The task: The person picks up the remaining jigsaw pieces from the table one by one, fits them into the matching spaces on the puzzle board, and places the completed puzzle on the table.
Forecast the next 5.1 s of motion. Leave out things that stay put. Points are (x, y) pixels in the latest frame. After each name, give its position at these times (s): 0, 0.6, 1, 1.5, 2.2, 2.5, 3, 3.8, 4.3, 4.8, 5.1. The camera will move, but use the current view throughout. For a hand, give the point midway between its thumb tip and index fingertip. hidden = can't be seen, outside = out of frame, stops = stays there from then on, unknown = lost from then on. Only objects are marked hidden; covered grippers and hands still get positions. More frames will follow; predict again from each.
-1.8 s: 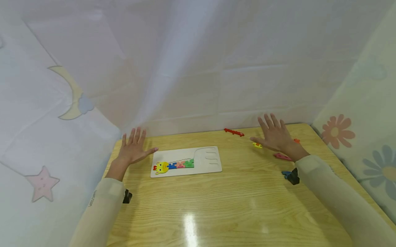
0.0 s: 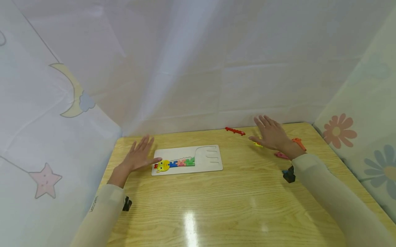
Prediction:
left hand: (160, 149) (163, 157) (163, 160) unknown
right hand: (257, 128) (254, 130) (250, 131) (246, 132) (241, 133) (239, 133) (237, 134) stops

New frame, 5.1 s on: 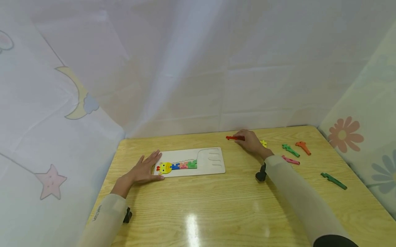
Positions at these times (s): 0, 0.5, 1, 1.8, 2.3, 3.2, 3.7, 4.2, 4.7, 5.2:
long red puzzle piece: (235, 138) (235, 138) (236, 138) (232, 138) (228, 138) (223, 139) (220, 140) (217, 141) (214, 142) (210, 143)
right hand: (239, 139) (239, 139) (240, 139) (235, 140) (232, 140) (226, 141) (223, 142) (220, 143) (216, 144) (213, 145)

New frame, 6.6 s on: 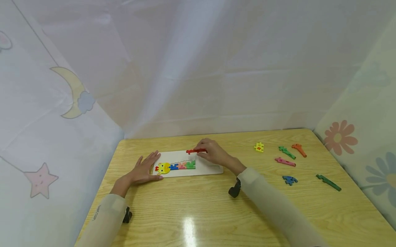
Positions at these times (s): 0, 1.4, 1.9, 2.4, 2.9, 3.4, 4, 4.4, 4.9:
long red puzzle piece: (196, 151) (189, 154) (187, 156) (186, 157) (183, 158) (182, 160) stops
right hand: (199, 154) (192, 156) (189, 158) (188, 160) (186, 161) (184, 162) stops

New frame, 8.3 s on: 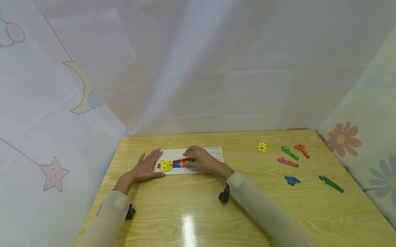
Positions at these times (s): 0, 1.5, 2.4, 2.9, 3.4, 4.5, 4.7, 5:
right hand: (187, 162) (203, 159) (211, 158) (216, 158) (221, 159) (233, 157) (236, 156) (239, 155)

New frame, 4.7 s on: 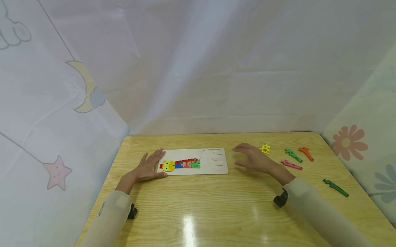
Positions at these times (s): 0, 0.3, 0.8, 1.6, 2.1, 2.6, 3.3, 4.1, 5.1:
right hand: (239, 157) (242, 157) (248, 155) (257, 152) (263, 151) (268, 150) (273, 149) stops

